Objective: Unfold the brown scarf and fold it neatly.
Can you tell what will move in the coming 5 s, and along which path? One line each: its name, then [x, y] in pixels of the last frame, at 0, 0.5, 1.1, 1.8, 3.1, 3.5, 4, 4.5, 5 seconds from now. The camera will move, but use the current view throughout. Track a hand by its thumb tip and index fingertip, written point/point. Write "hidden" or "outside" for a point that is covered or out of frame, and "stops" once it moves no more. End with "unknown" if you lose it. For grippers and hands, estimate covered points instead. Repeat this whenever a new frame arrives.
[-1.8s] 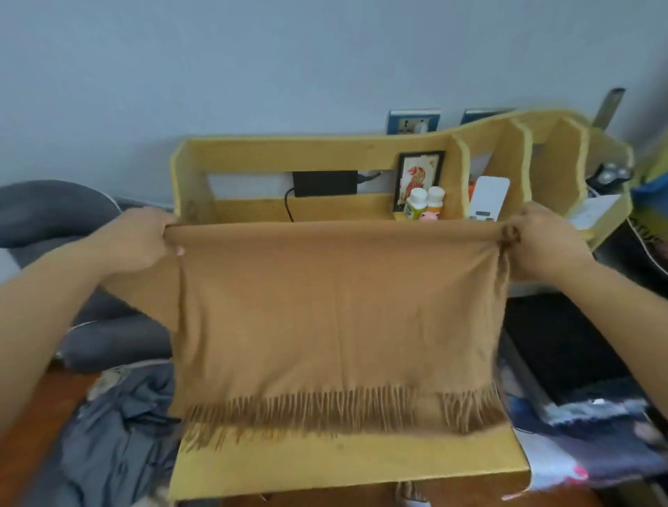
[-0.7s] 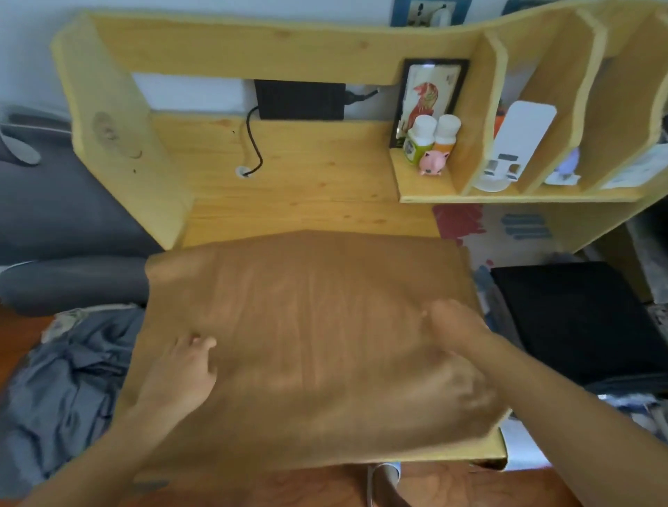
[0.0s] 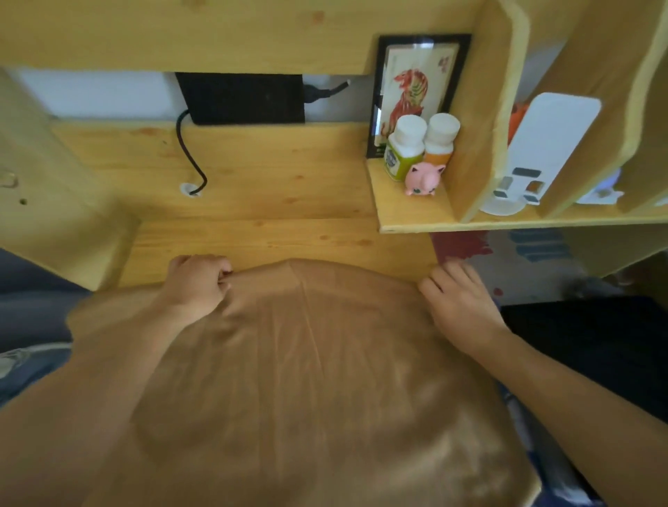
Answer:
brown fringed scarf: [313, 387] [276, 455] [282, 459] outside [273, 498] outside outside outside outside
left hand: [225, 282]/[228, 274] [181, 461]/[193, 420] [113, 438]/[135, 417] outside outside outside unknown
right hand: [443, 292]/[436, 292] [432, 444]/[413, 419] [491, 434]/[474, 427] outside [460, 499]/[467, 470] outside unknown

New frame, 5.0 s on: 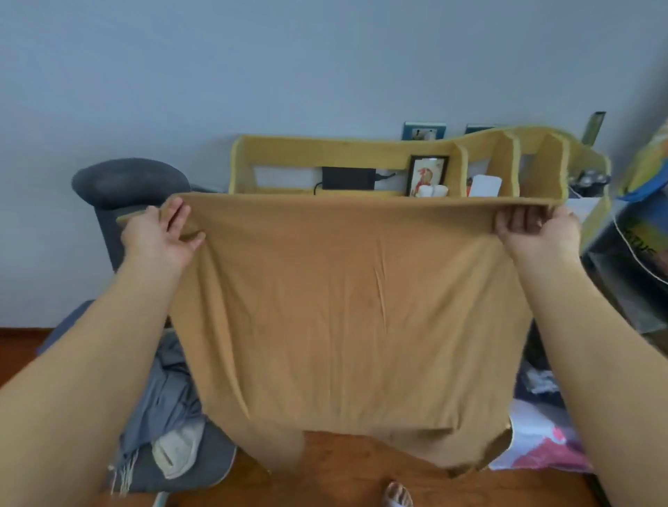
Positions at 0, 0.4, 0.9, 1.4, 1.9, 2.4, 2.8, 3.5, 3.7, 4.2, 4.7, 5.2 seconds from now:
brown fringed scarf: [350, 319] [378, 231] [374, 179] [353, 276] [353, 329] [349, 339] [341, 334] [323, 328] [320, 324] [336, 344] [356, 333] [359, 322]
left hand: [155, 227]/[155, 206] [225, 125]/[230, 109] [216, 46]/[218, 32] [209, 175]/[219, 171] [210, 348]/[212, 342] [249, 366]/[242, 357] [267, 330]/[274, 329] [247, 261]/[253, 263] [232, 254]/[236, 254] [274, 302]/[273, 293] [304, 283]/[293, 273] [338, 313]/[332, 296]
right hand: [559, 205]/[538, 195] [522, 122]/[508, 120] [545, 45]/[530, 40] [532, 190]/[517, 183] [505, 348]/[499, 341] [387, 349]/[400, 346] [278, 342]/[273, 315] [299, 315]/[286, 316] [283, 319]/[275, 330] [360, 362]/[360, 355] [406, 284]/[417, 276] [391, 320]/[391, 306]

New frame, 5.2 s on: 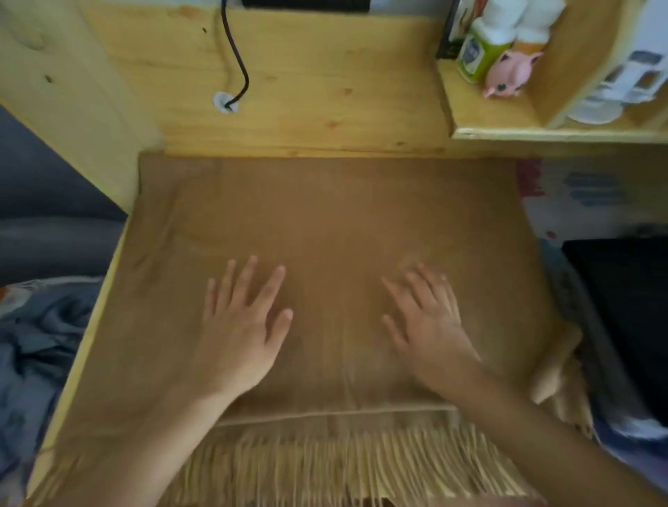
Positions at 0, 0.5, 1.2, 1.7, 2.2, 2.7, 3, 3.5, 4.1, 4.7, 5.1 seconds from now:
brown fringed scarf: [329, 319] [309, 336] [301, 347] [296, 348] [301, 340] [313, 361] [310, 339] [322, 344] [339, 342] [334, 347] [335, 359]
left hand: [287, 307]/[279, 266] [278, 435]/[275, 378] [322, 470]/[323, 410] [312, 464]/[323, 409] [279, 471]/[300, 420] [197, 446]/[214, 430] [212, 488]/[242, 480] [160, 481]/[152, 459] [59, 480]/[88, 437] [27, 497]/[36, 470] [183, 481]/[182, 426]
right hand: [390, 315]/[391, 281] [560, 425]/[565, 392] [541, 429]/[547, 446] [569, 457]/[558, 456] [563, 434]/[556, 431] [601, 437]/[594, 429] [558, 464]/[542, 464] [514, 478]/[518, 423] [321, 496]/[305, 435] [324, 495]/[309, 438] [357, 502]/[341, 491]

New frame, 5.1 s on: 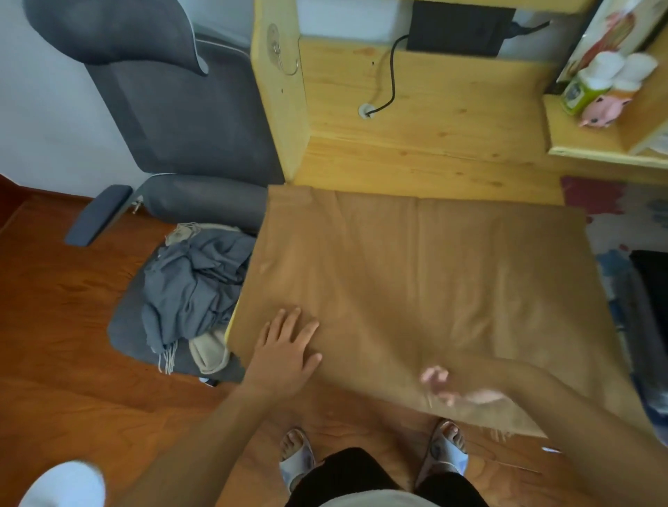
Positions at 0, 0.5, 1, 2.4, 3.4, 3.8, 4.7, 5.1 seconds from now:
brown fringed scarf: [428, 298] [431, 300] [418, 294] [403, 297] [419, 287] [420, 283] [417, 292] [425, 297]
left hand: [319, 351]/[315, 323] [268, 285]/[242, 289] [239, 268]/[235, 278] [330, 240]/[319, 215] [354, 206]/[337, 188] [368, 192]/[354, 175] [358, 333]/[338, 309] [289, 326]/[266, 303]
right hand: [434, 387]/[422, 381] [418, 289]/[428, 260] [414, 289]/[426, 259] [442, 274]/[446, 250] [492, 226]/[505, 209] [516, 229]/[533, 214] [536, 388]/[549, 362] [522, 371]/[537, 347]

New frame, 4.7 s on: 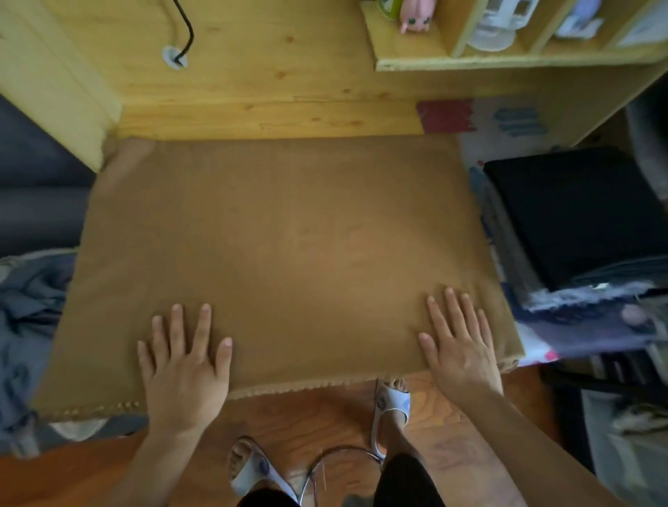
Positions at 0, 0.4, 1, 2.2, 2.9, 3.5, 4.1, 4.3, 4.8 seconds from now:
brown fringed scarf: [287, 267] [294, 271] [309, 286] [255, 295] [290, 291] [316, 301] [394, 287] [392, 284] [373, 280]
left hand: [226, 337]/[204, 314] [130, 361]/[96, 340] [114, 303]/[94, 282] [34, 381]/[43, 360] [126, 199]/[127, 222] [223, 85]/[239, 59] [435, 162]/[438, 141] [441, 189]/[443, 143] [298, 244]/[281, 211]
right hand: [426, 329]/[435, 297] [409, 317]/[420, 287] [307, 292]/[321, 257] [207, 309]/[230, 286] [123, 363]/[124, 344] [347, 378]/[337, 359] [476, 341]/[484, 362] [480, 339]/[480, 354] [479, 323]/[481, 330]

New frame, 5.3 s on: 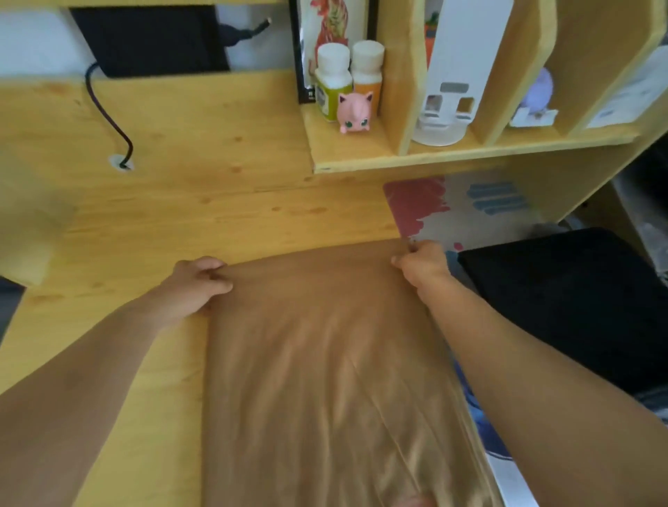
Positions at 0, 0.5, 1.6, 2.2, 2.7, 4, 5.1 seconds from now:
brown fringed scarf: [334, 382] [329, 376] [292, 455] outside hidden hidden outside
left hand: [235, 284]/[231, 271] [230, 304]/[211, 306] [159, 390]/[131, 412] outside unknown
right hand: [391, 257]/[404, 249] [381, 260]/[376, 241] [377, 317]/[358, 323] [431, 335]/[398, 354] unknown

